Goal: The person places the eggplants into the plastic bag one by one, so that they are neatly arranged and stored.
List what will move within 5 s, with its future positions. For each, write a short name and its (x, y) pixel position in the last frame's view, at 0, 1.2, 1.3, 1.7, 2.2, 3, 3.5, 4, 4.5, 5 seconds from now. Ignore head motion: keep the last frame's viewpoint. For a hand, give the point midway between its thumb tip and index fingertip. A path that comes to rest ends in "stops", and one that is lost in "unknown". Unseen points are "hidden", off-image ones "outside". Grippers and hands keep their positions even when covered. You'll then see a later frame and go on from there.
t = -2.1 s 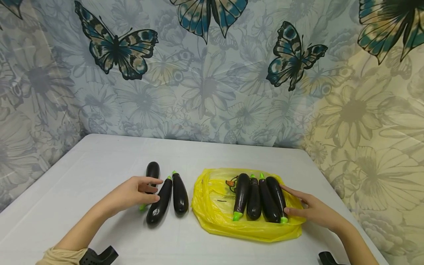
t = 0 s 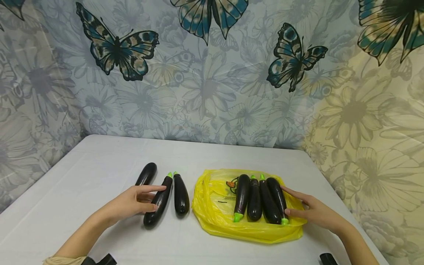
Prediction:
dark purple eggplant: (158, 202) (159, 199) (159, 198) (174, 190) (203, 192) (225, 196) (227, 201) stops
left hand: (167, 198) (167, 193) (167, 192) (181, 185) (212, 186) (237, 191) (238, 195) stops

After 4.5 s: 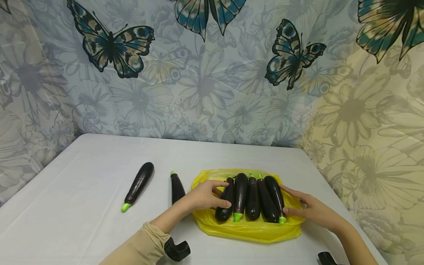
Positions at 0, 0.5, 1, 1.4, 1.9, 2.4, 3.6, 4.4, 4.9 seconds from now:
left hand: (236, 196) (236, 197) (236, 197) (236, 197) (235, 197) (235, 197) (143, 167) (142, 173) (148, 178)

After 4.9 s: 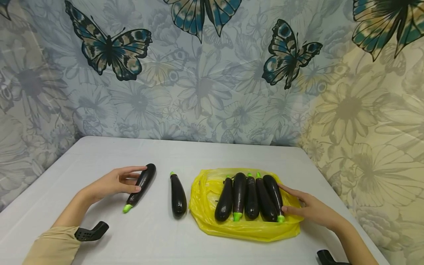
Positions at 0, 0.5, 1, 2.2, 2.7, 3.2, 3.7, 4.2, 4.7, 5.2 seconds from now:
dark purple eggplant: (141, 185) (141, 185) (140, 182) (150, 176) (156, 176) (163, 178) (166, 181) (174, 185) (206, 188) (217, 189)
left hand: (147, 179) (148, 179) (145, 175) (152, 171) (157, 171) (165, 172) (170, 175) (178, 179) (211, 182) (224, 183)

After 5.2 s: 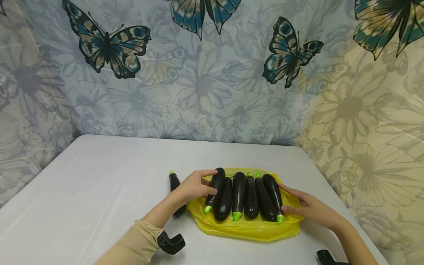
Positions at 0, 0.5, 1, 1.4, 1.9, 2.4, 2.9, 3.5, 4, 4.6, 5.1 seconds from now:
dark purple eggplant: (176, 189) (176, 189) (176, 189) (176, 189) (176, 189) (176, 189) (176, 189) (176, 189) (179, 197) stops
left hand: (223, 183) (221, 184) (221, 183) (220, 185) (221, 186) (221, 186) (220, 184) (186, 176) (182, 181) (184, 184) (187, 186)

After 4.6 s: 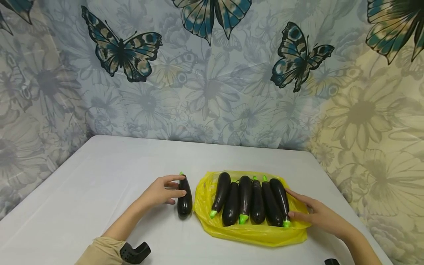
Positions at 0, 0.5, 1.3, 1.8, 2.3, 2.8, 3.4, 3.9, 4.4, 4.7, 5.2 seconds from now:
dark purple eggplant: (185, 197) (184, 197) (182, 198) (181, 197) (180, 197) (180, 191) (193, 189) (204, 195) stops
left hand: (191, 185) (193, 187) (191, 190) (191, 192) (192, 194) (191, 185) (200, 182) (212, 186) (216, 191) stops

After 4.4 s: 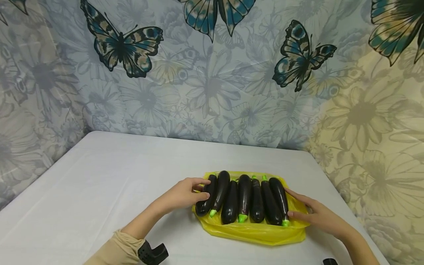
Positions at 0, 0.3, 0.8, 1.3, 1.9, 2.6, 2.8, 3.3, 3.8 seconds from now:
left hand: (216, 190) (216, 190) (217, 192) (218, 194) (219, 195) (215, 191) (207, 186) (176, 180) (160, 171)
right hand: (292, 200) (292, 200) (293, 200) (294, 201) (295, 201) (298, 198) (302, 195) (304, 182) (312, 178)

